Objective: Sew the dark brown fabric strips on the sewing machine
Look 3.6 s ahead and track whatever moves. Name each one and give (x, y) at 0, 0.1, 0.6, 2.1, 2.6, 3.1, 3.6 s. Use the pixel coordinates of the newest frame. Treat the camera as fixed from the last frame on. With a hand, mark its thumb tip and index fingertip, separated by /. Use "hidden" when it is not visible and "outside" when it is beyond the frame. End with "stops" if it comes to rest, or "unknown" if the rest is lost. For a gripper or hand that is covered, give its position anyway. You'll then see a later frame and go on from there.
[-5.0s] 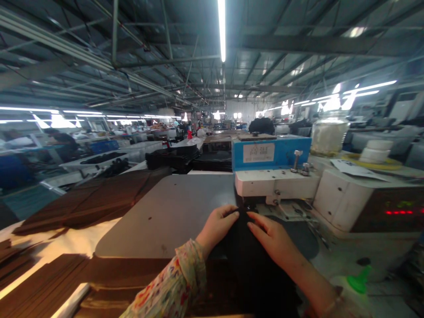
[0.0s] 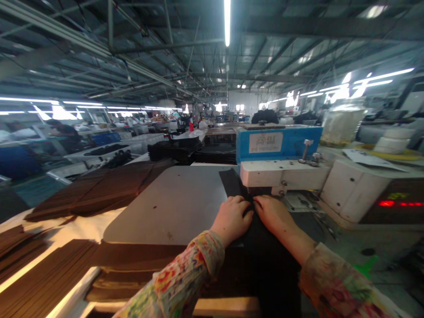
dark brown fabric strip: (264, 243) (264, 243) (260, 236) (246, 196) (235, 186) (229, 179) (218, 174)
left hand: (253, 212)/(253, 207) (253, 212)/(253, 207) (253, 212)/(253, 207) (254, 213)/(254, 208) (253, 214)/(254, 208) (241, 202)/(247, 201) (225, 192)/(227, 192)
right hand: (256, 202)/(252, 201) (256, 202)/(253, 201) (257, 202)/(253, 202) (257, 201)/(253, 202) (256, 201)/(254, 203) (256, 200)/(255, 203) (260, 216)/(253, 216)

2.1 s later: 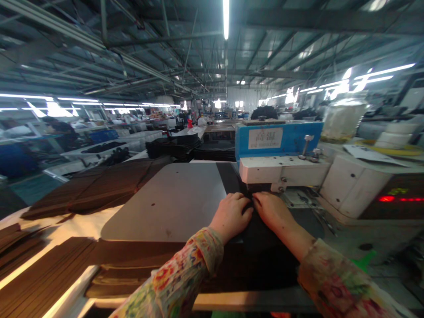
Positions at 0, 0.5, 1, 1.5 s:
dark brown fabric strip: (245, 193) (234, 183) (228, 175) (217, 171)
left hand: (253, 209)/(253, 205) (252, 210)/(253, 205) (240, 199)/(246, 198) (224, 189)/(225, 189)
right hand: (256, 198)/(252, 198) (255, 198)/(253, 199) (255, 196)/(254, 200) (259, 212)/(252, 212)

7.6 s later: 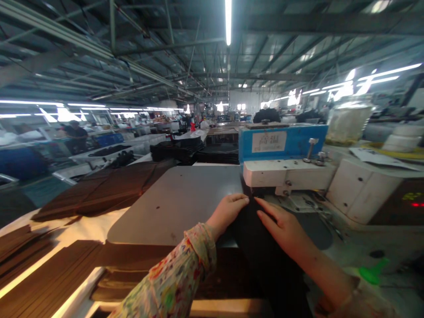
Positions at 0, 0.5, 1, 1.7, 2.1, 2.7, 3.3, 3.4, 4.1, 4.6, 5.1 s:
dark brown fabric strip: (266, 258) (265, 264) (272, 269) (276, 258) (275, 258) (274, 257) (274, 252) (274, 251) (272, 246) (270, 241) (268, 237)
left hand: (252, 201)/(253, 206) (249, 202)/(253, 208) (250, 209)/(250, 212) (256, 211)/(255, 208) stops
right hand: (261, 213)/(253, 199) (265, 220)/(250, 205) (265, 216)/(257, 220) (262, 202)/(259, 207) (260, 203)/(256, 201) (260, 203)/(257, 199) (260, 203)/(256, 201) stops

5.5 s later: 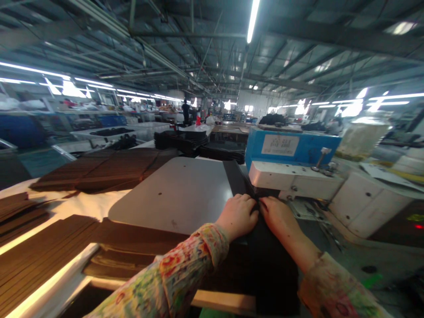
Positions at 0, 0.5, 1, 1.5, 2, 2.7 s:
dark brown fabric strip: (264, 231) (262, 223) (254, 199) (241, 185) (238, 180) (229, 173)
left hand: (258, 212)/(257, 208) (258, 212)/(257, 208) (258, 212)/(256, 208) (258, 212)/(257, 209) (253, 211)/(256, 207) (233, 189)/(234, 191)
right hand: (262, 203)/(258, 203) (262, 203)/(258, 203) (262, 203)/(258, 203) (262, 203)/(258, 204) (262, 202)/(260, 206) (263, 212)/(256, 209)

